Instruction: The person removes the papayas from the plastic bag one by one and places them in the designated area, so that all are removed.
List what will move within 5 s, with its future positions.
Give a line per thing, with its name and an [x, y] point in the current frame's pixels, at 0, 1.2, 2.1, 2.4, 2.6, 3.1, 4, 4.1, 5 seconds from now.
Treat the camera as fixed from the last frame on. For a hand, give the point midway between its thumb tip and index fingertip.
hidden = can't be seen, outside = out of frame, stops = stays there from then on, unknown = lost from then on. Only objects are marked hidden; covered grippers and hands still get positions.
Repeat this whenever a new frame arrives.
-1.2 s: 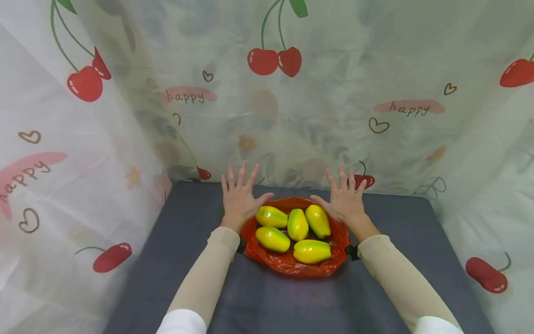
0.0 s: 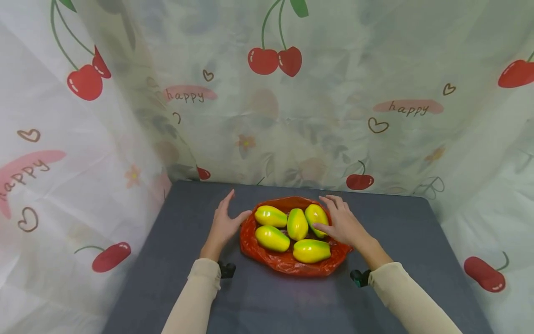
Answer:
yellow-green papaya: [311, 251] [311, 251] [310, 250] [309, 249] [310, 248] [312, 235] [334, 215] [337, 212] [361, 206]
left hand: [243, 199] [245, 219] [246, 227] stops
right hand: [315, 209] [308, 236] [306, 245] [305, 246] [305, 244] [309, 230] [331, 208] [335, 206] [361, 200]

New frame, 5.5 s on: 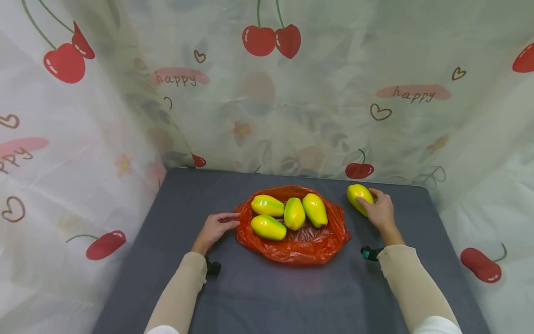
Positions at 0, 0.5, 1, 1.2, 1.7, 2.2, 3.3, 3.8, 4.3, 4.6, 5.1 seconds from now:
right hand: [360, 192] [358, 194] [358, 194] [358, 191] [357, 188] [340, 188] [306, 203] [302, 205] [305, 201] [307, 202] [308, 206]

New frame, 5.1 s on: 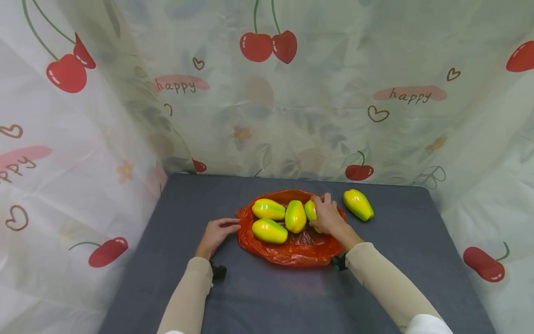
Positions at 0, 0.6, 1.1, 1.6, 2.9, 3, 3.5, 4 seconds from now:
yellow-green papaya: [315, 214] [314, 212] [315, 203] [331, 198] [381, 194] [384, 196] [384, 204] [382, 207]
right hand: [309, 208] [309, 204] [312, 195] [329, 190] [381, 187] [384, 189] [385, 195] [383, 200]

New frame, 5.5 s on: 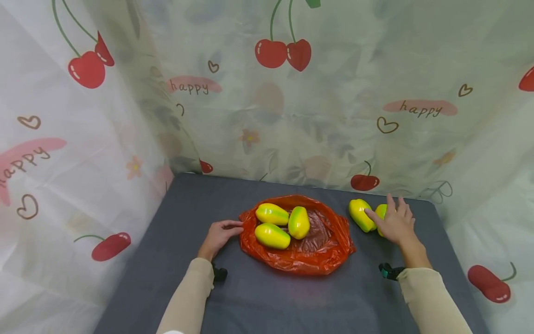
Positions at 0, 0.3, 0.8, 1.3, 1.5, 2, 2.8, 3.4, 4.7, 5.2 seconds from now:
yellow-green papaya: [299, 223] [299, 223] [299, 223] [299, 223] [299, 223] [299, 223] [299, 223] [298, 223] [301, 220] [309, 215]
right hand: [375, 200] [366, 196] [346, 196] [324, 198] [316, 201] [301, 210] [291, 215] [290, 219] [294, 217] [304, 213]

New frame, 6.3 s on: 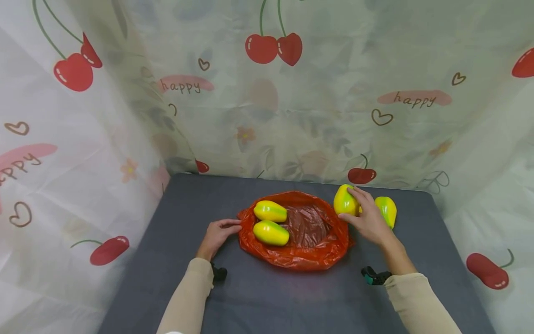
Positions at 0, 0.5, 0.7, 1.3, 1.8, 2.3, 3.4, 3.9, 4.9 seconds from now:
yellow-green papaya: [346, 201] [370, 204] [377, 204] [402, 206] [412, 215] [409, 223] stops
right hand: [341, 200] [364, 204] [371, 202] [395, 203] [405, 212] [402, 219] [400, 217] [398, 200] [363, 197]

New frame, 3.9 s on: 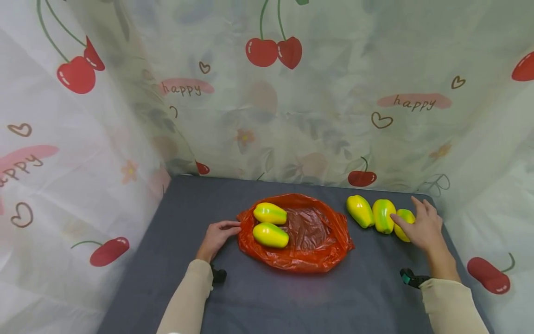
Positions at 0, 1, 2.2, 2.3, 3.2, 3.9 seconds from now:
right hand: [398, 203] [363, 200] [316, 208] [312, 208] [281, 214] [269, 225]

